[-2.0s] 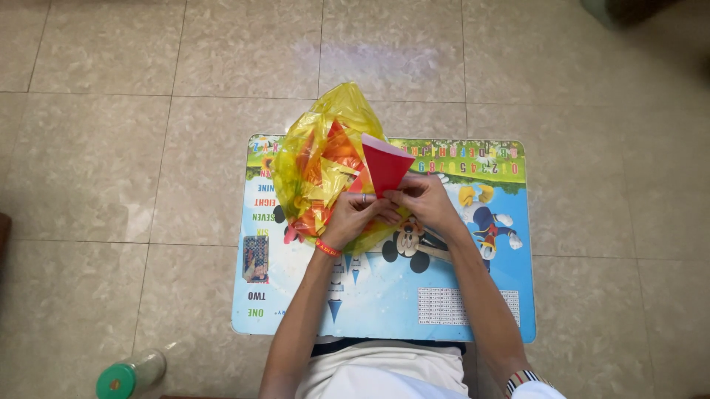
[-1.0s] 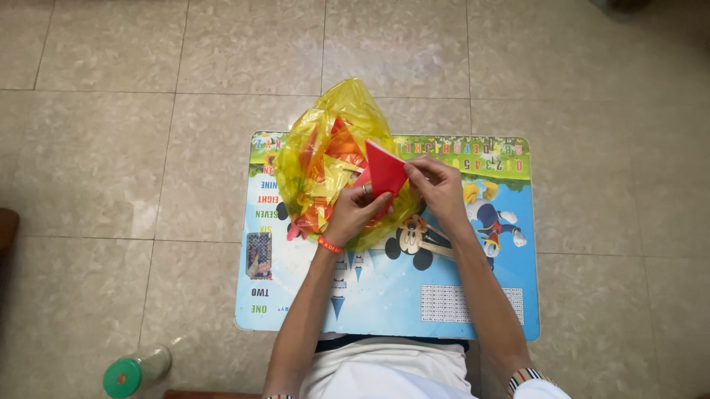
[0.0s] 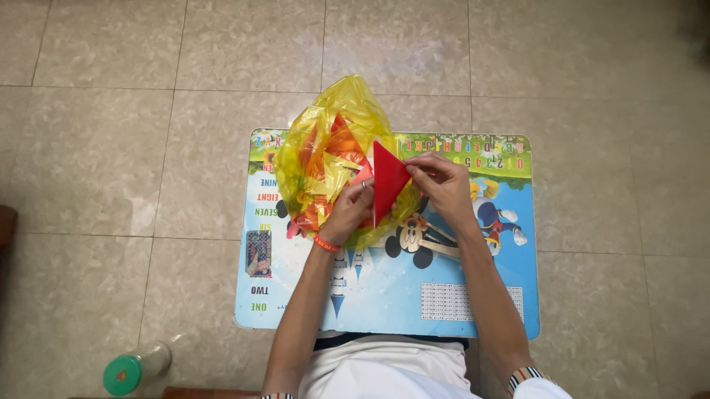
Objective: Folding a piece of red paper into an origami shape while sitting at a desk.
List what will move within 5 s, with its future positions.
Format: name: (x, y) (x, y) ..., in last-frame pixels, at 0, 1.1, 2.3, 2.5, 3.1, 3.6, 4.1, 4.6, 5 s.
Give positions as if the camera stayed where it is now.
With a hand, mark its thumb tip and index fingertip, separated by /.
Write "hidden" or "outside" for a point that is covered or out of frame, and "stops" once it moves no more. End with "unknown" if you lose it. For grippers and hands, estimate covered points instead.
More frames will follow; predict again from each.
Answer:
red folded origami paper: (387, 176) (384, 167) (383, 171) (382, 170) (387, 174) (390, 165) (383, 170) (389, 165) (404, 182)
left hand: (375, 191)/(392, 183) (357, 171)/(360, 160) (357, 171)/(361, 162) (355, 171)/(358, 163) (360, 174)/(362, 164) (353, 171)/(354, 161) (358, 173)/(359, 164) (360, 175)/(360, 165) (354, 181)/(359, 176)
right hand: (412, 169)/(405, 163) (404, 184)/(400, 175) (400, 183)/(394, 178) (404, 182)/(396, 177) (406, 182)/(399, 176) (418, 169)/(410, 164) (404, 171)/(396, 166) (408, 168)/(404, 165) (447, 153)/(441, 155)

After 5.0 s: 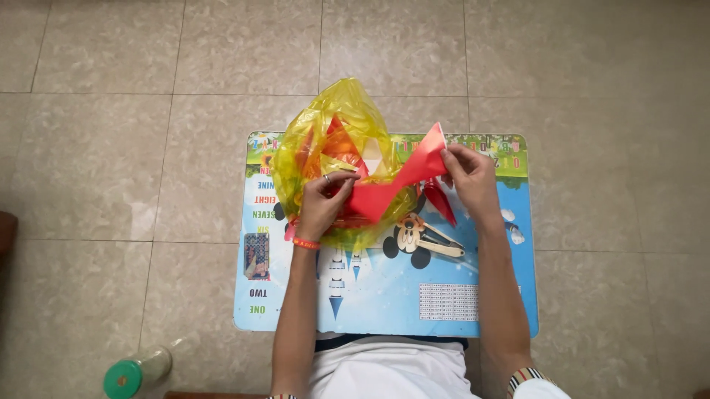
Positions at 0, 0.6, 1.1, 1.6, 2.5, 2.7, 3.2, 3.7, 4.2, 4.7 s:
red folded origami paper: (402, 181) (400, 166) (391, 174) (388, 177) (387, 182) (381, 181) (378, 174) stops
left hand: (352, 180)/(356, 175) (358, 180)/(354, 155) (375, 196)/(377, 182) (370, 193)/(370, 182) (370, 193)/(363, 163) (367, 185)/(351, 154) (368, 184)/(371, 186) (368, 182)/(370, 186) (380, 193)/(387, 192) (382, 196)/(390, 193)
right hand: (445, 151)/(439, 154) (421, 164)/(416, 163) (409, 175)/(404, 173) (406, 191)/(401, 154) (408, 181)/(401, 164) (405, 181)/(399, 165) (409, 172)/(401, 166) (402, 177)/(399, 179) stops

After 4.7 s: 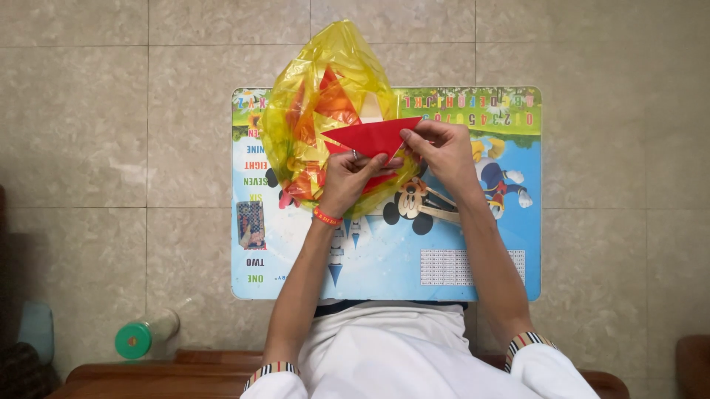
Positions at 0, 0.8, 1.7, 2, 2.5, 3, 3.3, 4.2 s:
red folded origami paper: (375, 136) (379, 138) (380, 137) (383, 138) (394, 149) (389, 146) (379, 141) (380, 143)
left hand: (382, 157)/(391, 153) (387, 166)/(393, 168) (362, 148)/(371, 150) (348, 143)/(365, 155) (384, 168)/(373, 137) (380, 166)/(377, 155) (369, 152)/(359, 132) (354, 141)/(337, 110)
right hand: (405, 135)/(403, 138) (410, 131)/(409, 137) (410, 134)/(407, 137) (414, 131)/(410, 134) (413, 138)/(408, 142) (408, 139)/(404, 138) (402, 144)/(395, 126) (396, 143)/(395, 127)

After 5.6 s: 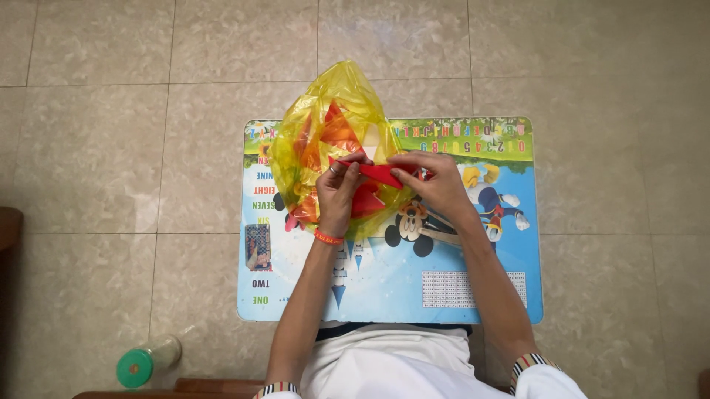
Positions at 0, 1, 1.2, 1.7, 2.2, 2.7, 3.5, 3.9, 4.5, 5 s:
red folded origami paper: (377, 173) (378, 168) (378, 167) (396, 174) (392, 178) (385, 171) (393, 180) (392, 179) (394, 183) (396, 183)
left hand: (354, 164)/(361, 155) (368, 173)/(367, 161) (366, 172)/(365, 161) (335, 162)/(362, 155) (382, 182)/(386, 167) (373, 173)/(383, 164) (383, 189)/(390, 183) (380, 183)/(386, 179) (388, 190)/(393, 171) (383, 188)/(388, 173)
right hand: (395, 173)/(392, 159) (402, 167)/(396, 163) (396, 177)/(391, 165) (414, 174)/(408, 168) (414, 178)/(403, 176) (402, 188)/(397, 175) (400, 196)/(403, 185) (394, 187)/(392, 160) (409, 170)/(404, 157) (411, 174)/(405, 166)

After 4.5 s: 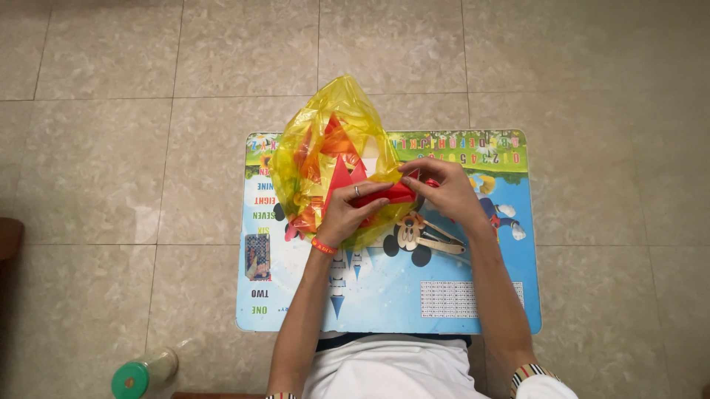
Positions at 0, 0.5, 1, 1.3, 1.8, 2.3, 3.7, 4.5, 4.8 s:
red folded origami paper: (392, 194) (394, 194) (396, 194) (399, 197) (401, 191) (401, 190) (393, 199) (381, 183) (382, 179)
left hand: (386, 201)/(391, 182) (381, 199)/(386, 185) (389, 207)/(389, 179) (382, 196)/(392, 183) (382, 197)/(388, 178) (376, 190)/(385, 184) (396, 214)/(401, 215) (388, 199)/(394, 195) (390, 200)/(394, 195)
right hand: (406, 181)/(401, 169) (408, 185)/(403, 177) (412, 178)/(406, 173) (414, 180)/(407, 175) (409, 186)/(405, 177) (411, 182)/(407, 176) (402, 202)/(398, 194) (397, 197)/(399, 192) (398, 195)/(401, 192)

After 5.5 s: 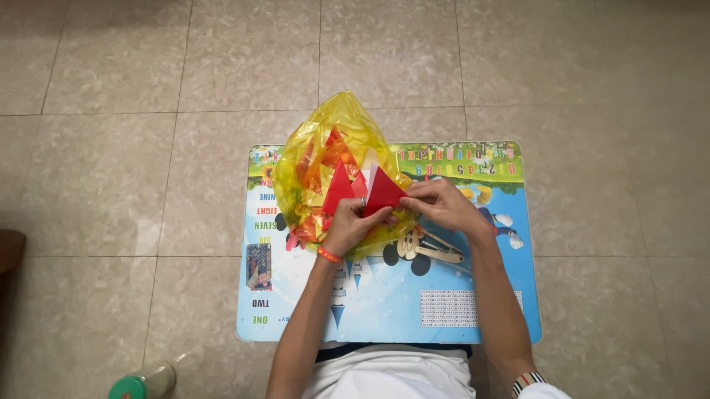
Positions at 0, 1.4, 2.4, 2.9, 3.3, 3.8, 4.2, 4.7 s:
left hand: (388, 210)/(393, 207) (380, 203)/(387, 197) (383, 207)/(386, 197) (382, 208)/(386, 198) (380, 205)/(386, 200) (385, 211)/(387, 197) (388, 210)/(388, 197) (373, 200)/(373, 197)
right hand: (402, 204)/(398, 203) (408, 201)/(401, 194) (406, 200)/(403, 205) (412, 202)/(402, 208) (401, 204)/(394, 207) (401, 194)/(398, 195) (402, 187)/(396, 193) (408, 185)/(399, 185)

